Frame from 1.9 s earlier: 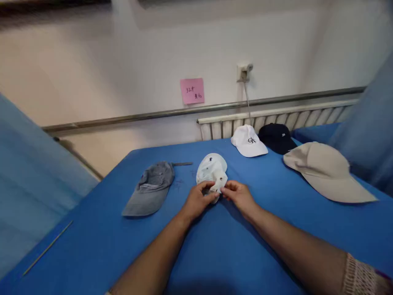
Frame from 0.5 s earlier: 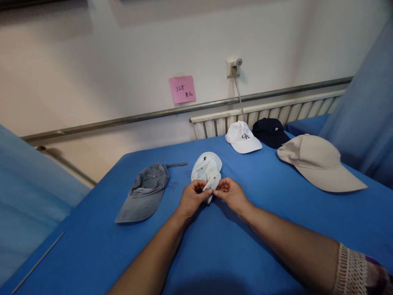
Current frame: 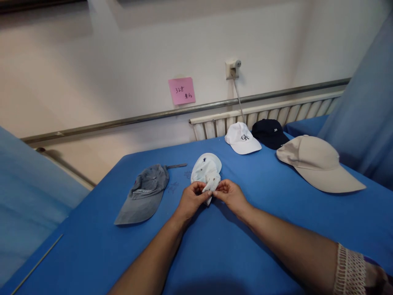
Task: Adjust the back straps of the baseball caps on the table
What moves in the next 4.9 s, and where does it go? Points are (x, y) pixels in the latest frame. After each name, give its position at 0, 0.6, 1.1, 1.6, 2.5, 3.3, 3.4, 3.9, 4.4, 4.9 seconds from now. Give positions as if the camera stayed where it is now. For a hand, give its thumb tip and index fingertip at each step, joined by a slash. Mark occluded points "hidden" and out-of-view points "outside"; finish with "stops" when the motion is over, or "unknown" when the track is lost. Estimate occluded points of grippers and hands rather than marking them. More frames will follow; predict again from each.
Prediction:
pale blue baseball cap with small dark logo: (206, 172) (206, 172) (207, 173) (206, 174) (209, 174) (208, 179) stops
left hand: (214, 193)/(208, 190) (214, 193)/(208, 190) (214, 192)/(207, 192) (209, 190)/(205, 190) (218, 202)/(216, 189) (204, 186)/(202, 189) (204, 186)/(201, 189) (209, 200)/(207, 187) (205, 200)/(212, 190) (208, 197)/(211, 196)
right hand: (211, 192)/(217, 188) (212, 192)/(218, 188) (211, 193)/(217, 190) (215, 185)/(215, 189) (218, 182)/(223, 186) (216, 194)/(212, 189) (216, 194)/(211, 189) (218, 192)/(208, 187) (218, 194)/(217, 197) (211, 199)/(211, 199)

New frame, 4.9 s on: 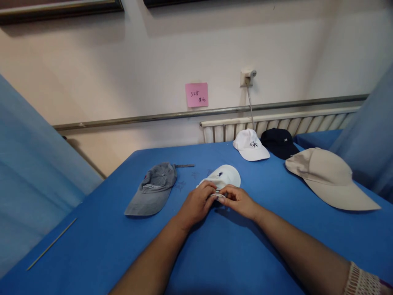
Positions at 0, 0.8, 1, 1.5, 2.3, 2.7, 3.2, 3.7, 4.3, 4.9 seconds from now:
left hand: (217, 197)/(220, 196) (218, 199)/(222, 199) (218, 199)/(219, 201) (218, 198)/(214, 195) (212, 198)/(207, 201) (213, 198)/(207, 202) (214, 190)/(207, 198) (215, 192)/(210, 196) (215, 194)/(219, 192) (219, 198)/(220, 194)
right hand: (219, 199)/(219, 199) (219, 200)/(222, 198) (223, 199)/(222, 199) (224, 199)/(221, 202) (220, 202)/(216, 205) (220, 202)/(214, 205) (222, 201)/(215, 204) (221, 201)/(215, 203) (225, 193)/(220, 187) (224, 191)/(223, 195)

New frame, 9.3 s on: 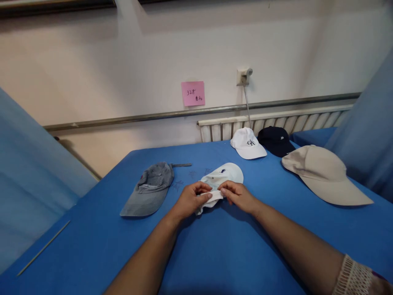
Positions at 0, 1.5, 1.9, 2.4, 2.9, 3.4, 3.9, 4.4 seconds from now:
pale blue baseball cap with small dark logo: (220, 181) (222, 177) (222, 177) (223, 175) (220, 177) (220, 178) (222, 194) (223, 193)
left hand: (214, 195)/(212, 192) (208, 195)/(212, 195) (210, 198)/(212, 192) (212, 197)/(211, 182) (201, 182)/(197, 184) (197, 191)/(199, 189) (201, 194)/(204, 194) (218, 198)/(218, 184)
right hand: (221, 192)/(219, 193) (217, 203)/(215, 187) (220, 202)/(218, 194) (231, 185)/(229, 179) (229, 195)/(228, 190) (239, 195)/(237, 192) (230, 191)/(235, 193) (223, 198)/(222, 191)

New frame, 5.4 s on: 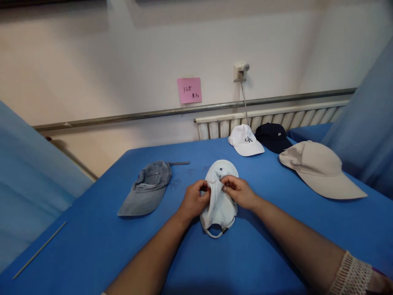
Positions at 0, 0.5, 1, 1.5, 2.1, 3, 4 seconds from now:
pale blue baseball cap with small dark logo: (219, 197) (214, 195) (213, 198) (211, 200) (212, 200) (212, 200) (211, 206)
left hand: (210, 190)/(212, 189) (192, 178)/(195, 178) (207, 189)/(206, 173) (204, 185)/(205, 176) (203, 184)/(204, 177) (201, 183)/(202, 176) (200, 184)/(202, 177)
right hand: (222, 188)/(221, 187) (225, 187)/(227, 186) (220, 193)/(221, 195) (223, 183)/(221, 181) (227, 193)/(223, 190) (225, 187)/(228, 189) (236, 172)/(236, 169)

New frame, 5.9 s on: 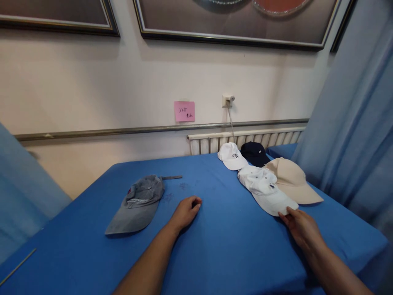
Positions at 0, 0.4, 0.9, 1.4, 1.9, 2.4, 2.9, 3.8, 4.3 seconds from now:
gray denim baseball cap: (138, 203) (138, 203) (138, 203) (136, 207) (183, 192) (201, 191) stops
left hand: (201, 205)/(204, 205) (200, 207)/(204, 205) (200, 208)/(203, 205) (166, 192)/(157, 191) (187, 202)/(194, 202) (181, 195)/(186, 186) (199, 204)/(203, 197) (201, 206)/(205, 202) (196, 215)/(202, 213)
right hand: (285, 207)/(287, 208) (285, 209)/(287, 205) (230, 214)/(227, 205) (214, 211)/(211, 211) (223, 193)/(219, 190) (226, 188)/(225, 187) (220, 201)/(214, 198) (220, 203)/(217, 201) (222, 208)/(219, 203)

